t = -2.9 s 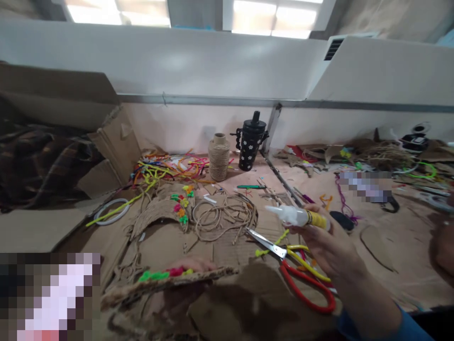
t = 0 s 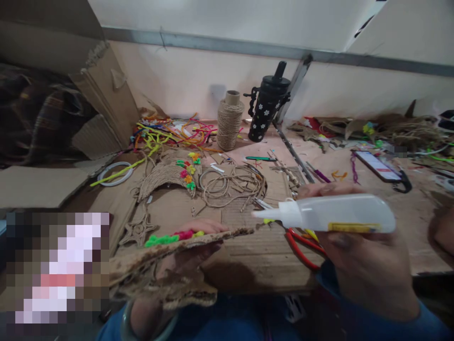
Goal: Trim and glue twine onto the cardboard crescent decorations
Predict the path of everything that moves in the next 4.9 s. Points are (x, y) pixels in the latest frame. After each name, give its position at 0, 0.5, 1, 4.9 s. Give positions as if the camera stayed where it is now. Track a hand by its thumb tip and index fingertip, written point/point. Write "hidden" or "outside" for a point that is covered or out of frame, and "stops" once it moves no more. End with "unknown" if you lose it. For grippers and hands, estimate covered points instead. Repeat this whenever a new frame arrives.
white glue bottle with yellow label: (333, 215) (317, 221) (309, 219) (313, 229)
twine-covered cardboard crescent with colorful flowers: hidden hidden (170, 255) (174, 264)
right hand: (326, 232)/(329, 195) (309, 245)/(308, 199) (303, 241)/(304, 199) (305, 240)/(305, 226)

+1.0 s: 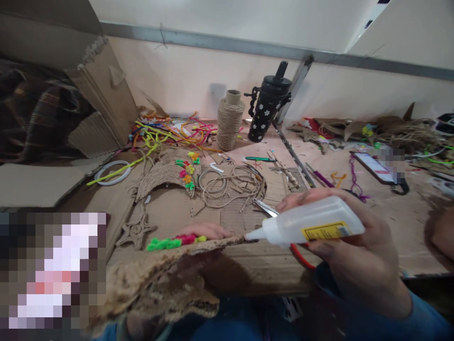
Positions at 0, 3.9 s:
white glue bottle with yellow label: (312, 224) (316, 234)
twine-covered cardboard crescent with colorful flowers: (169, 258) (172, 266)
left hand: (211, 252)/(223, 243) (216, 264)/(224, 245)
right hand: (306, 245)/(307, 202) (308, 245)/(308, 230)

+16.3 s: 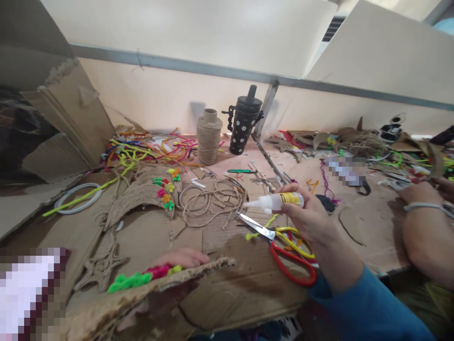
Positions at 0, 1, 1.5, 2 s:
white glue bottle with yellow label: (279, 203) (280, 156) (246, 147) (238, 153)
twine-covered cardboard crescent with colorful flowers: (142, 296) (150, 287) (162, 280) hidden
left hand: (179, 287)/(195, 275) (193, 279)/(195, 266) (186, 282)/(190, 265) unknown
right hand: (278, 203)/(284, 193) (278, 155)/(274, 154) (241, 151)/(242, 148) (233, 155)/(235, 152)

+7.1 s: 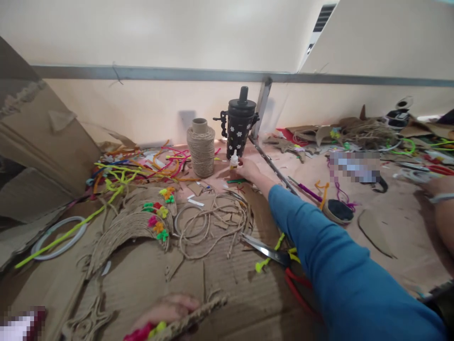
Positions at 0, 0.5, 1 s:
white glue bottle with yellow label: (235, 161) (231, 170) (299, 246)
right hand: (231, 169)/(233, 164) (229, 178)/(231, 169) (326, 268)/(304, 223)

